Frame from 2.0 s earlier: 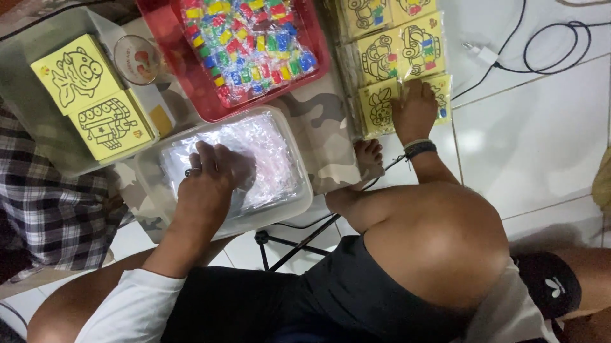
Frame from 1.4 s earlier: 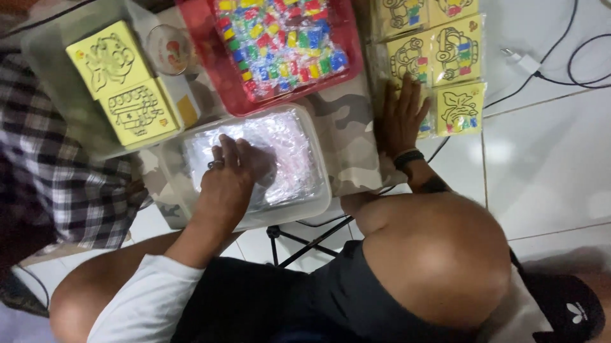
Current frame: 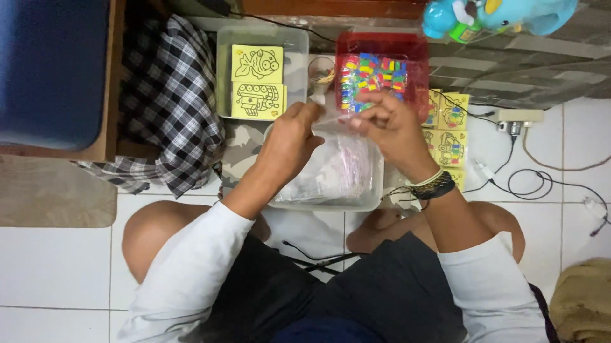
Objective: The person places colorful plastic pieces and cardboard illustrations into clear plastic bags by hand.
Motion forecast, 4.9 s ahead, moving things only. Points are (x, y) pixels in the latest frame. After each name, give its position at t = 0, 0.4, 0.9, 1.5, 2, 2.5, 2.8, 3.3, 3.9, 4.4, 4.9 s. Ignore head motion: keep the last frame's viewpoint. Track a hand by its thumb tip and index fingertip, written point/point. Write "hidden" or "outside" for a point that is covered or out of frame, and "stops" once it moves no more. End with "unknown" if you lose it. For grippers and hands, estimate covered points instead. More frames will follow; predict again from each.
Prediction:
clear plastic bag: (332, 116) (343, 70) (343, 99) (336, 83) (224, 9) (214, 7) (216, 5) (222, 8) (246, 1) (355, 86) (346, 90)
yellow fish illustration card: (257, 64) (257, 64) (257, 64) (257, 64) (257, 64) hidden hidden hidden (365, 23) outside (402, 2)
left hand: (319, 144)/(319, 116) (317, 116)/(298, 52) (332, 111)/(336, 100) (324, 106)/(318, 95) (214, 52)/(202, 36) (190, 51)/(170, 40) (193, 51)/(173, 41) (196, 47)/(181, 31) (242, 39)/(233, 28) (352, 90)/(353, 79) (341, 84)/(344, 73)
right hand: (352, 124)/(357, 95) (361, 94)/(376, 54) (372, 83)/(376, 60) (342, 103)/(347, 99) (286, 99)/(283, 89) (251, 72)/(243, 53) (238, 66)/(233, 49) (226, 55)/(224, 43) (396, 19)/(396, 4) outside outside

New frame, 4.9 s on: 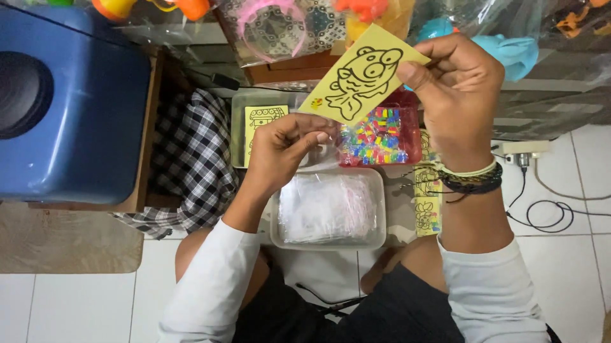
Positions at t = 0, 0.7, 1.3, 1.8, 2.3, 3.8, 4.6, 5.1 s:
clear plastic bag: (332, 138) (329, 124) (319, 139) (320, 110) (304, 107) (329, 114) (341, 125) (279, 87)
yellow fish illustration card: (363, 76) (331, 117) (318, 155) (314, 128) (302, 120) (323, 129) (335, 139) (283, 96)
strip of colorful plastic pieces: hidden hidden hidden hidden hidden (365, 94) (335, 133) (282, 94)
left hand: (324, 136)/(326, 128) (323, 137)/(326, 131) (321, 136)/(320, 124) (309, 134)/(311, 123) (295, 126)/(296, 114) (319, 137)/(320, 126) (330, 148)/(332, 137) (277, 102)/(277, 91)
right hand: (402, 69)/(412, 59) (361, 97)/(361, 87) (339, 136)/(338, 131) (369, 93)/(375, 88) (393, 148)/(390, 132) (378, 94)/(380, 86) (363, 110)/(358, 100) (357, 95)/(354, 91)

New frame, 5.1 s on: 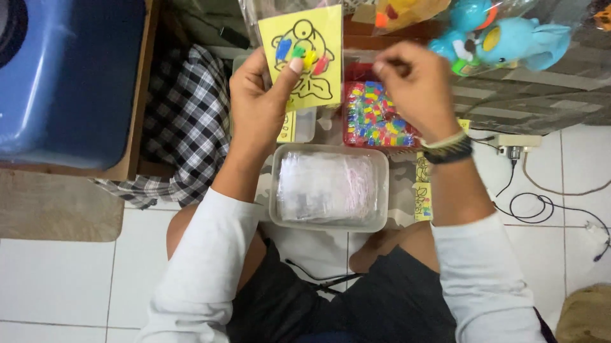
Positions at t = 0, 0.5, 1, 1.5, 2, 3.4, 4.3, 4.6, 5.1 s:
clear plastic bag: (300, 48) (299, 47) (287, 43) (306, 44) (356, 72) (352, 74) (334, 82) (336, 78) (345, 71)
yellow fish illustration card: (303, 59) (300, 54) (287, 47) (306, 60) (346, 90) (347, 94) (332, 101) (332, 104) (342, 96)
strip of colorful plastic pieces: (303, 56) (296, 53) (283, 46) (305, 60) (344, 89) (347, 97) (328, 116) (325, 119) (336, 113)
thin wooden stick: hidden hidden hidden (396, 41) (422, 33) (371, 65) hidden hidden hidden
left hand: (297, 65)/(296, 53) (291, 65)/(288, 45) (279, 59)/(275, 35) (299, 69)/(299, 55) (338, 98)/(339, 92) (338, 103)/(341, 90) (320, 75)/(326, 67) (310, 72)/(305, 56) (309, 71)/(280, 19)
right hand: (378, 67)/(376, 61) (313, 85)/(312, 71) (311, 94)/(309, 76) (418, 31)/(433, 21) (440, 29)/(457, 16) (390, 63)/(391, 55) (364, 76)/(366, 76) (362, 71)/(366, 81) (383, 50)/(381, 63)

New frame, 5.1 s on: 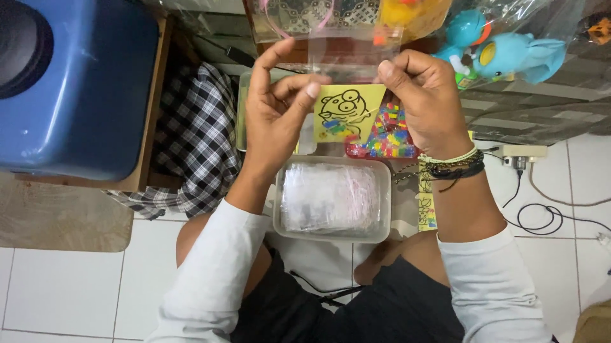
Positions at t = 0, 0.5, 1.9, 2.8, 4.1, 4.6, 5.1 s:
clear plastic bag: (348, 91) (338, 94) (329, 110) (336, 104) hidden (448, 170) (456, 171)
yellow fish illustration card: (346, 113) (336, 113) (329, 112) (336, 104) hidden (448, 170) (456, 171)
strip of colorful plastic pieces: (340, 129) (331, 128) (326, 119) (337, 126) hidden (449, 180) (456, 182)
left hand: (314, 91)/(288, 44) (324, 100)/(326, 82) (318, 102)/(311, 99) (311, 96)/(306, 92) (306, 190)/(307, 174) (309, 186)/(315, 172) (313, 186)/(320, 166)
right hand: (384, 71)/(383, 83) (376, 75)/(382, 53) (352, 102)/(358, 102) (363, 100)/(365, 92) unknown

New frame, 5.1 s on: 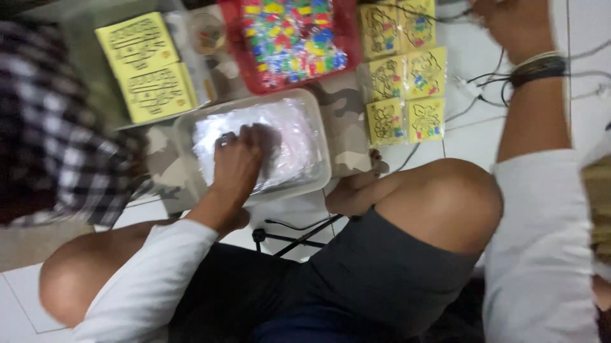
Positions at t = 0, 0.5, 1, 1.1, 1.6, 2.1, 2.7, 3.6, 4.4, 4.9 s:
clear plastic bag: (258, 145) (265, 151) (235, 174) (192, 165) (108, 163) (95, 155) (119, 173) outside outside outside
yellow tank illustration card: (136, 43) (136, 43) (136, 43) (136, 43) (136, 43) (136, 43) (136, 43) (136, 43) (159, 15) outside
left hand: (252, 153)/(252, 126) (258, 150)/(248, 133) (242, 156)/(242, 154) (233, 157)/(230, 156) (185, 149)/(182, 125) (169, 123)/(180, 112) (194, 142)/(188, 136) outside outside outside
right hand: (485, 26)/(468, 8) (308, 112)/(301, 98) (274, 154)/(260, 102) (266, 156)/(244, 104) (223, 99)/(213, 64) (202, 117)/(201, 46) (209, 138)/(197, 90) (191, 76)/(186, 70) outside outside

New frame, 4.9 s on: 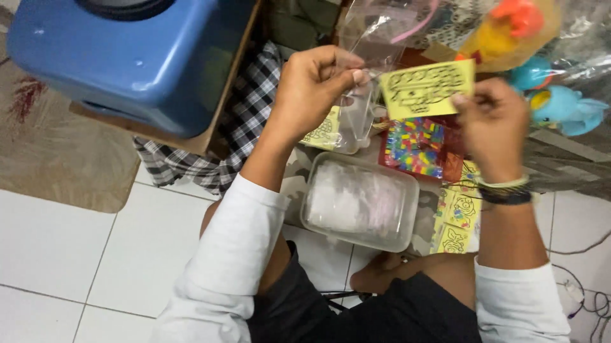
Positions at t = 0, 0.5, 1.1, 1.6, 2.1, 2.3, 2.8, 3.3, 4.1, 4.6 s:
clear plastic bag: (372, 48) (423, 138) (418, 136) (416, 139) (417, 146) (417, 142) (419, 148) (430, 134) (430, 114) (408, 112)
yellow tank illustration card: (427, 90) (570, 84) (514, 95) (502, 99) (505, 105) (499, 112) (503, 114) (462, 132) (436, 133) (419, 121)
left hand: (359, 76)/(361, 68) (418, 148)/(424, 144) (413, 148)/(419, 142) (407, 144)/(418, 132) (408, 148)/(420, 137) (410, 147)/(413, 144) (413, 148)/(410, 146) (411, 147)/(409, 147) (401, 136)/(408, 129) (392, 122)/(399, 113)
right hand: (457, 101)/(464, 97) (557, 101)/(561, 102) (518, 106)/(526, 108) (515, 108)/(520, 100) (514, 110)/(527, 88) (509, 111)/(519, 88) (512, 111)/(519, 89) (473, 120)/(483, 114) (460, 116)/(467, 112) (416, 160)/(418, 151)

